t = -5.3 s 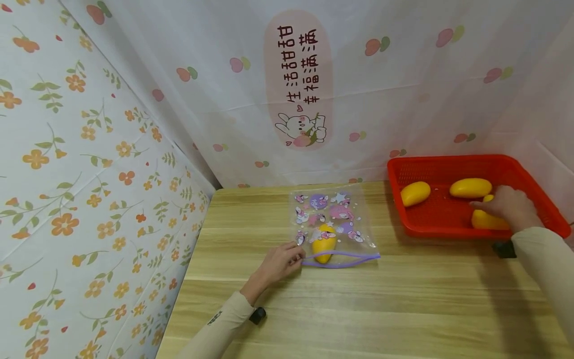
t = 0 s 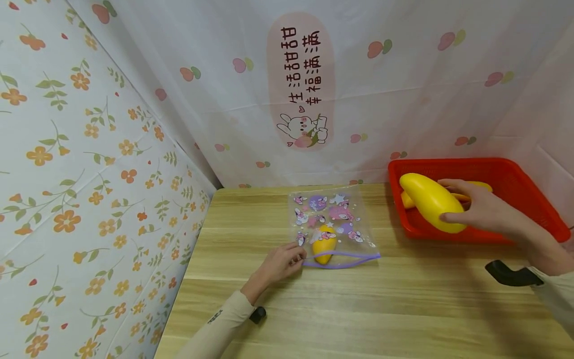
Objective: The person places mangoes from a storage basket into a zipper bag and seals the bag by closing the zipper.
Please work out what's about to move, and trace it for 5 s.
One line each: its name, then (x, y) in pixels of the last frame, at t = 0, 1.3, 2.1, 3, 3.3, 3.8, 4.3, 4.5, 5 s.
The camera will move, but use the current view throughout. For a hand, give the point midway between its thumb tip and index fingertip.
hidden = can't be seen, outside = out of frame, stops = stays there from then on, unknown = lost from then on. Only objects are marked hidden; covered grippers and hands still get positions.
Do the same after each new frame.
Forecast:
large yellow mango: (434, 202) (388, 243) (375, 267) (365, 289) (359, 292) (357, 285) (355, 279) (352, 275) (349, 268)
right hand: (442, 201) (394, 242) (384, 264) (370, 283) (367, 286) (366, 281) (363, 276) (361, 274) (359, 270)

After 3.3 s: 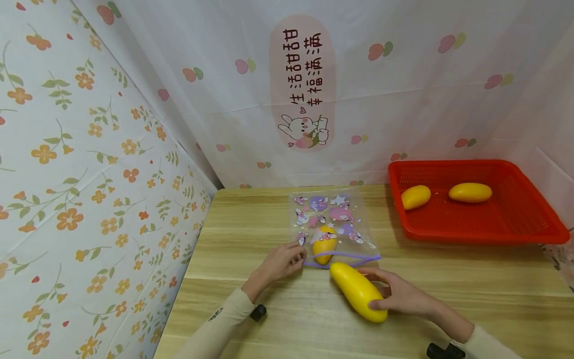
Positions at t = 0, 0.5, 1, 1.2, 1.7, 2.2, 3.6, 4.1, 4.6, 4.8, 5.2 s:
large yellow mango: (359, 292) (357, 285) (355, 279) (352, 275) (349, 269) (348, 266) (340, 269) (340, 264) (342, 260) stops
right hand: (367, 286) (366, 281) (363, 276) (361, 274) (359, 270) (359, 268) (353, 271) (354, 269) (357, 269) (356, 271) (343, 274)

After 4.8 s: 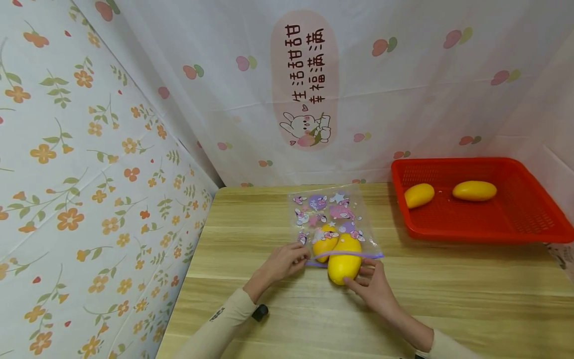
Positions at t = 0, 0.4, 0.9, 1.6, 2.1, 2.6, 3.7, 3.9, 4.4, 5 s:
large yellow mango: (344, 259) (344, 258) (344, 258) (347, 251) (348, 248) (349, 244) stops
right hand: (359, 271) (346, 274) (352, 271) (358, 268) (358, 267) (356, 265) (352, 258) (352, 257) (352, 267) (368, 276)

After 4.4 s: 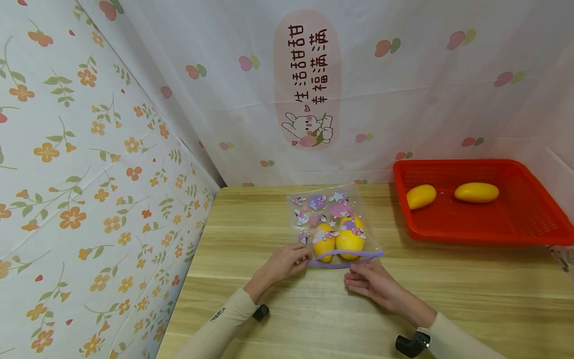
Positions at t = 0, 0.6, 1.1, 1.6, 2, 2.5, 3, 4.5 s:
right hand: (354, 268) (370, 277) (391, 266) (405, 249) (413, 243) (424, 233) (432, 223) (434, 210)

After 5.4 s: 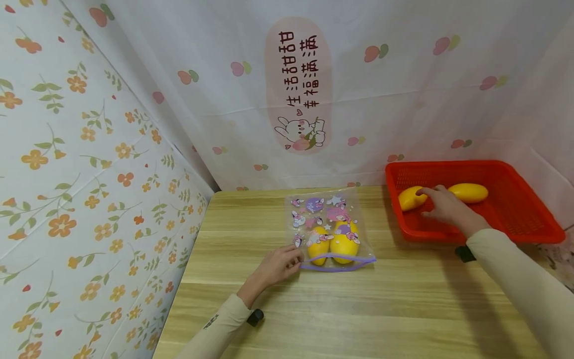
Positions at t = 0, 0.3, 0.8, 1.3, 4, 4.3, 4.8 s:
small yellow mango: (413, 197) (413, 197) (412, 198) (413, 198) (412, 201) (416, 197) (424, 200)

